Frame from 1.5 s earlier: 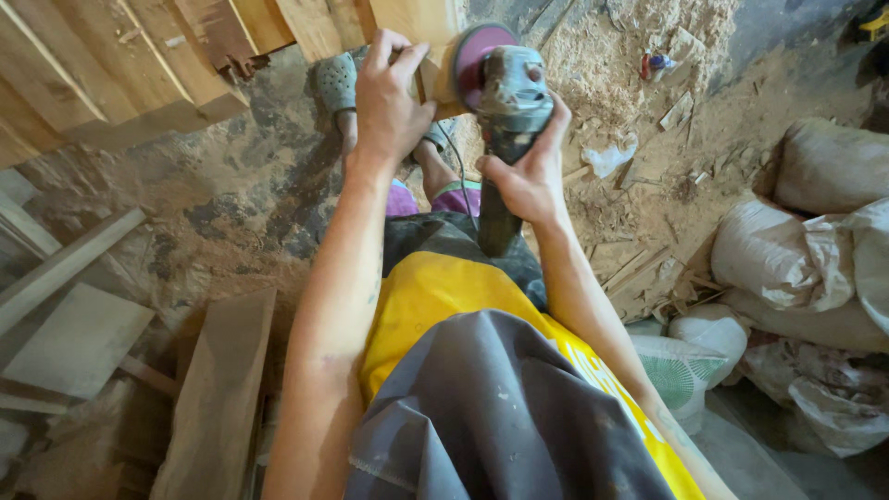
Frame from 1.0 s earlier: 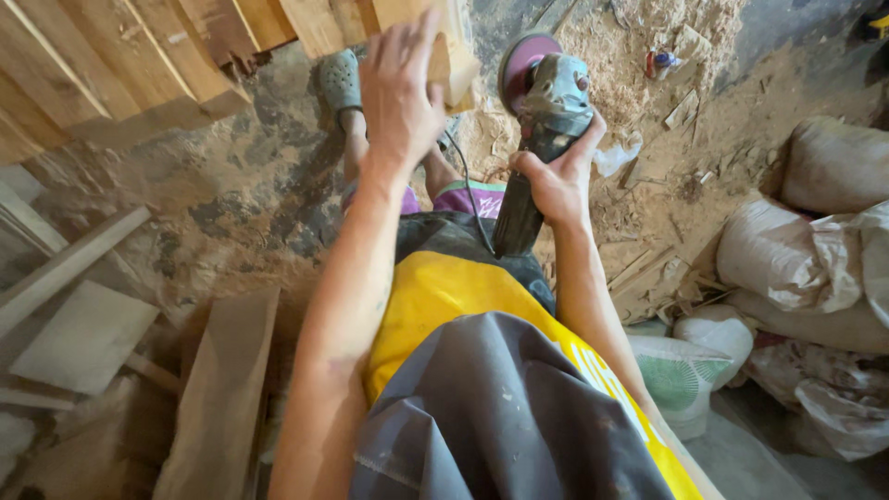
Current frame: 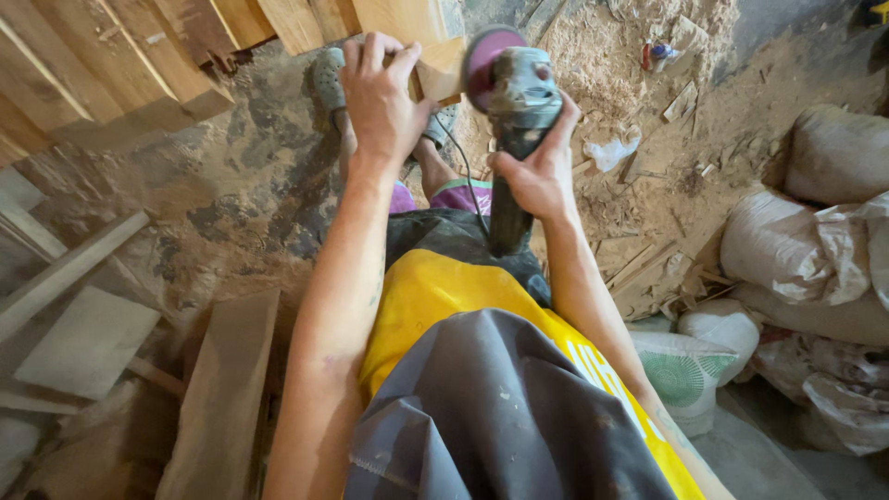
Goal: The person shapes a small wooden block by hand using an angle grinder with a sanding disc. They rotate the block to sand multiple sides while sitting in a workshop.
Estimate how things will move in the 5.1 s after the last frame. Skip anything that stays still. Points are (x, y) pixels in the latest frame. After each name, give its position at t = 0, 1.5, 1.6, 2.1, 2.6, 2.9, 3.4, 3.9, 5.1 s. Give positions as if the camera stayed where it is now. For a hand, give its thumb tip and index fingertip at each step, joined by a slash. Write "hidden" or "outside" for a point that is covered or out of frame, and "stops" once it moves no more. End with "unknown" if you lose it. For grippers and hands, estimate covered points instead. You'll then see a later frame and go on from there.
corded angle grinder with sanding disc: (518, 136) (542, 144) (537, 142) (517, 135) (516, 133) (529, 137) (540, 139) (513, 137) (512, 136)
left hand: (431, 97)/(417, 48) (442, 97)/(389, 43) (443, 100)/(397, 56) (437, 96)/(424, 47) (436, 94)/(421, 47) (435, 97)/(424, 43) (451, 103)/(406, 60) (433, 94)/(423, 48) (436, 92)/(427, 44)
right hand: (498, 157)/(559, 89) (518, 156)/(578, 101) (514, 157)/(577, 101) (495, 155)/(558, 83) (495, 156)/(555, 86) (507, 155)/(568, 90) (516, 157)/(577, 101) (493, 156)/(552, 84) (495, 153)/(556, 85)

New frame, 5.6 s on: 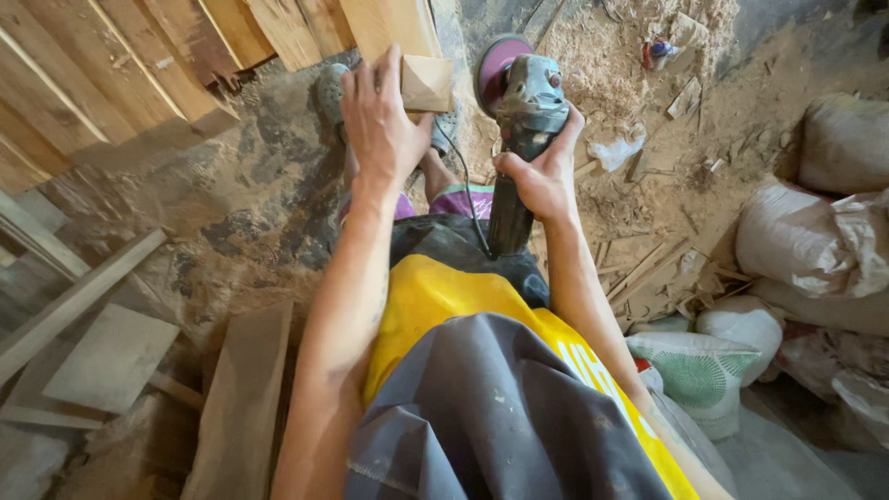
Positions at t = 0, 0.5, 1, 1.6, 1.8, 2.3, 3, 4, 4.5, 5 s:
corded angle grinder with sanding disc: (524, 142) (522, 144) (504, 141) (523, 160) (516, 161) (507, 147) (508, 146) (496, 123) (524, 132) (513, 158)
left hand: (431, 114)/(391, 45) (421, 99)/(402, 55) (425, 110)/(404, 65) (424, 111)/(411, 58) (427, 114)/(413, 62) (417, 111)/(414, 66) (411, 103)/(413, 61) (419, 105)/(407, 59) (418, 106)/(404, 55) (413, 109)/(411, 62)
right hand: (502, 156)/(561, 99) (502, 160)/(557, 104) (485, 158)/(539, 90) (520, 171)/(524, 135) (516, 170)/(507, 142) (507, 143)/(502, 117) (505, 140)/(501, 116) (483, 142)/(542, 60) (506, 147)/(567, 79) (513, 158)/(508, 127)

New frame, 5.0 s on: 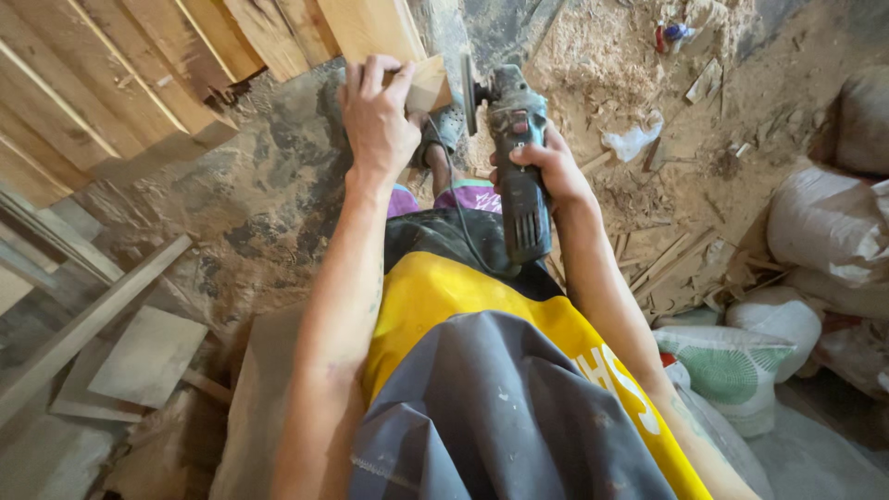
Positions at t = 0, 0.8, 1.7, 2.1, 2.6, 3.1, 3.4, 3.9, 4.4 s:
corded angle grinder with sanding disc: (520, 156) (515, 143) (528, 170) (518, 160) (519, 155) (519, 147) (513, 135) (528, 169) (519, 158)
left hand: (417, 113)/(411, 67) (418, 111)/(420, 71) (398, 90)/(374, 27) (416, 107)/(402, 63) (416, 116)/(417, 84) (409, 103)/(416, 74) (411, 101)/(414, 76) (398, 99)/(396, 46) (408, 110)/(411, 70)
right hand: (518, 156)/(513, 125) (516, 134)/(503, 113) (526, 166)/(522, 144) (513, 153)/(514, 127) (524, 149)/(505, 133) (517, 136)/(500, 129) (516, 126)/(502, 114) (526, 163)/(516, 148) (521, 147)/(502, 131)

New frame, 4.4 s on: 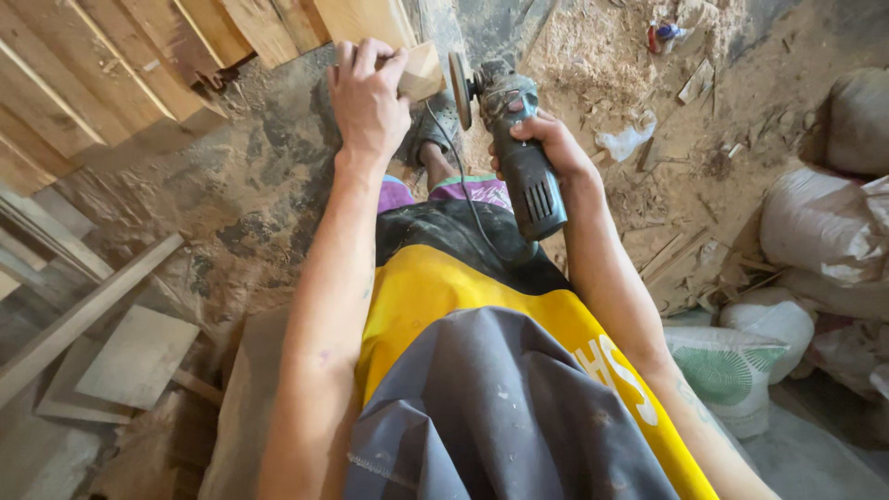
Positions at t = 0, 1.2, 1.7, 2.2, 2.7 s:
corded angle grinder with sanding disc: (518, 143) (524, 161) (522, 144) (508, 138) (513, 149)
right hand: (520, 131)/(501, 116) (521, 151)/(511, 129) (524, 136)/(515, 112) (508, 122)/(493, 107) (510, 126)/(490, 135)

